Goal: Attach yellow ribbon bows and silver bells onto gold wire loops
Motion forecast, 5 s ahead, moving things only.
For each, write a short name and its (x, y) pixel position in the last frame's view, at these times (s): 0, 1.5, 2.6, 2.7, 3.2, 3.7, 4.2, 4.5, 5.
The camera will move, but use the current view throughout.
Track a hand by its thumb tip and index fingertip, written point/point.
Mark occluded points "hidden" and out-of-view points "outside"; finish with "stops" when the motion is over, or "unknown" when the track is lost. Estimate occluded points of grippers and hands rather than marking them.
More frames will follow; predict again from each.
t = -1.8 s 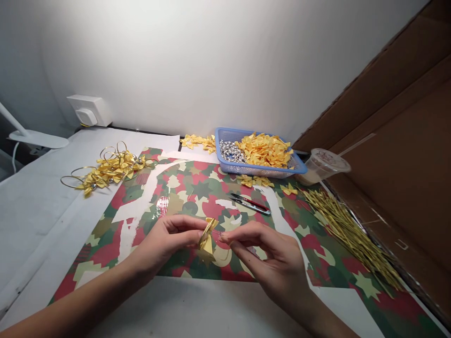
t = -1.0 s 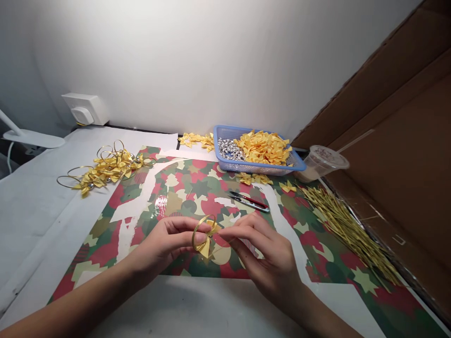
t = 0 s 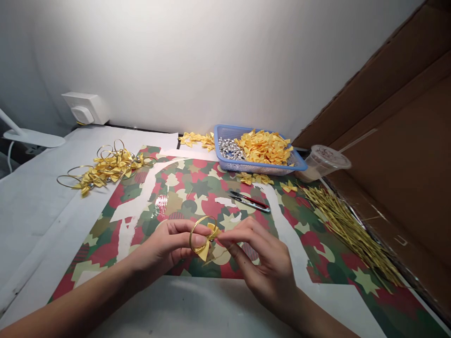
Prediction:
yellow ribbon bow with gold loop: (207, 241) (208, 240) (203, 227) (202, 229) (205, 238) (211, 248) (211, 259) (211, 256) (207, 243)
needle with yellow thread: (216, 239) (214, 238) (207, 255) (207, 255) (212, 245) (215, 241) (213, 246) (218, 240) (268, 225)
left hand: (208, 241)/(207, 234) (210, 242)/(208, 237) (204, 227)/(181, 224) (203, 228)/(179, 227) (205, 235)/(178, 234) (207, 247)/(182, 241) (214, 258)/(184, 244) (208, 256)/(184, 243) (205, 244)/(178, 233)
right hand: (229, 238)/(219, 243) (225, 240)/(214, 242) (234, 230)/(227, 224) (234, 231)/(227, 226) (221, 243)/(218, 243) (218, 243)/(209, 247) (221, 242)/(218, 253) (226, 234)/(222, 242) (307, 197)/(307, 206)

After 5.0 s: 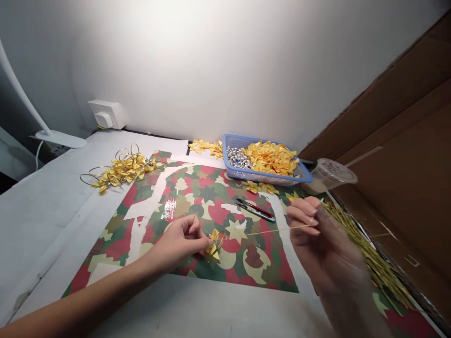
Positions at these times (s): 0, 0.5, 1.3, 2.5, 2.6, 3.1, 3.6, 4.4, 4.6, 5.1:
yellow ribbon bow with gold loop: (215, 244) (215, 244) (215, 238) (217, 236) stops
needle with yellow thread: (275, 230) (306, 229) (283, 252) (223, 239) stops
left hand: (213, 244)/(188, 232) (214, 245)/(189, 233) (215, 243)/(189, 231) (221, 243)/(194, 233) (221, 241)/(193, 233) (223, 233)/(193, 233) stops
right hand: (313, 205)/(313, 214) (374, 210)/(384, 207) (312, 219)/(307, 229) (231, 241)/(224, 246) (232, 241)/(225, 246) (233, 242)/(226, 245) (234, 240)/(227, 244) (230, 239)/(226, 243) stops

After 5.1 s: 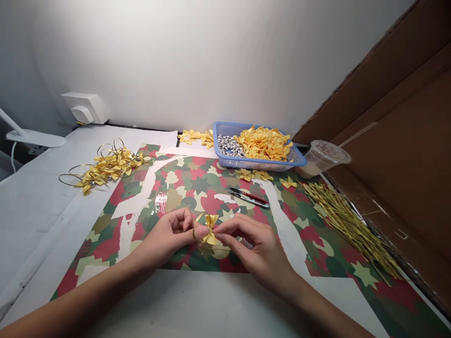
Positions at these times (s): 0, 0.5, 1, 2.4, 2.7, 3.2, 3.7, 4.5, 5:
left hand: (212, 227)/(182, 230) (211, 232)/(187, 230) (209, 230)/(178, 227) (210, 235)/(178, 225) (211, 234)/(178, 226) (210, 235)/(178, 226) (211, 236)/(181, 226) (209, 235)/(196, 233) (211, 233)/(198, 231)

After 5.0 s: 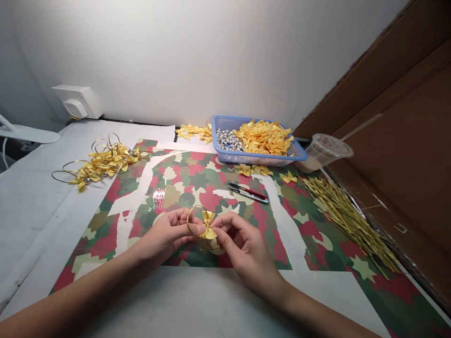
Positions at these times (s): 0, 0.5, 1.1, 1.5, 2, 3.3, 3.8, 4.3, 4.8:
yellow ribbon bow with gold loop: (207, 225) (207, 224) (207, 224) (208, 226) (207, 225) (196, 211) (202, 222) stops
needle with yellow thread: (212, 226) (211, 225) (211, 225) (212, 225) (211, 223) (228, 214) (213, 226) (213, 223) (234, 208)
left hand: (208, 230)/(195, 228) (207, 229)/(184, 227) (208, 228)/(202, 221) (208, 229)/(209, 225) (205, 225)/(206, 220) (195, 210)/(195, 202) (204, 224)/(197, 215) (206, 235)/(188, 221) (202, 227)/(184, 220)
right hand: (215, 227)/(212, 234) (212, 224)/(211, 231) (212, 224)/(212, 230) (215, 225)/(213, 233) (214, 226)/(215, 224) (238, 210)/(242, 206) (218, 227)/(218, 224) (217, 222)/(223, 217) (252, 187)/(258, 185)

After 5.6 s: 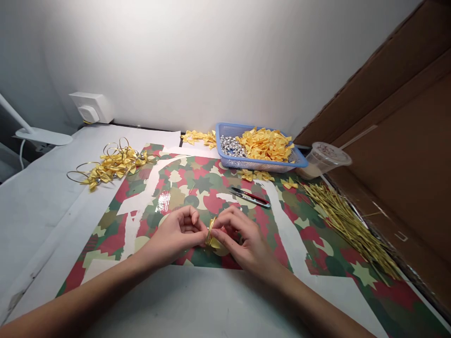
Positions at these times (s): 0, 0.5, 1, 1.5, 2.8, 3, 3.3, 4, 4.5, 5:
yellow ribbon bow with gold loop: (212, 236) (214, 238) (213, 237) (214, 237) (213, 230) (213, 230) (214, 230) (215, 227) (215, 230) (207, 223)
needle with yellow thread: (212, 228) (224, 223) (259, 214) (284, 209) (218, 229) (218, 229) (218, 233) (212, 240) (209, 245) (204, 236)
left hand: (214, 238)/(192, 226) (210, 244)/(196, 229) (207, 242)/(196, 228) (208, 241)/(194, 228) (214, 230)/(199, 230) (215, 231)/(201, 230) (218, 233)/(202, 227) (218, 231)/(212, 226) (215, 227)/(209, 231) (206, 218)/(199, 215)
right hand: (215, 228)/(214, 236) (229, 215)/(228, 223) (294, 183)/(295, 197) (340, 177)/(350, 177) (223, 233)/(220, 239) (220, 230)/(217, 236) (216, 230)/(218, 234) (215, 225)/(228, 228) (213, 232)/(226, 234) (209, 235)/(220, 230)

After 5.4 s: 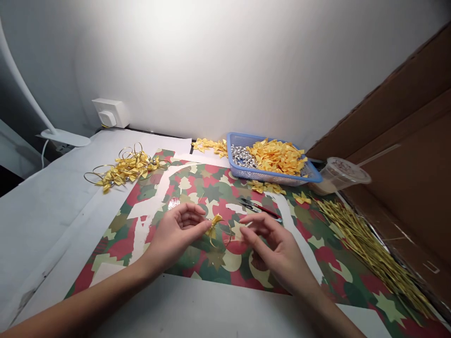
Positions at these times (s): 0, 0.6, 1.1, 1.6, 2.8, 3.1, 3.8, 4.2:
yellow ribbon bow with gold loop: (214, 227) (220, 234) (222, 231) (224, 234) (226, 235) (222, 231) stops
needle with yellow thread: (211, 241) (218, 248) (209, 233) hidden hidden (205, 230) (231, 236) (237, 239)
left hand: (213, 222)/(203, 218) (220, 231)/(210, 220) (226, 239)/(217, 231) (225, 238)/(218, 237) (227, 238)/(213, 239) (221, 231)/(204, 232) (219, 233)/(204, 233) (221, 237)/(206, 236)
right hand: (243, 226)/(242, 224) (225, 245)/(221, 252) (227, 238)/(224, 250) (226, 240)/(224, 251) (224, 241)/(226, 259) (232, 238)/(226, 238) (236, 238)/(236, 250) (250, 235)/(249, 249)

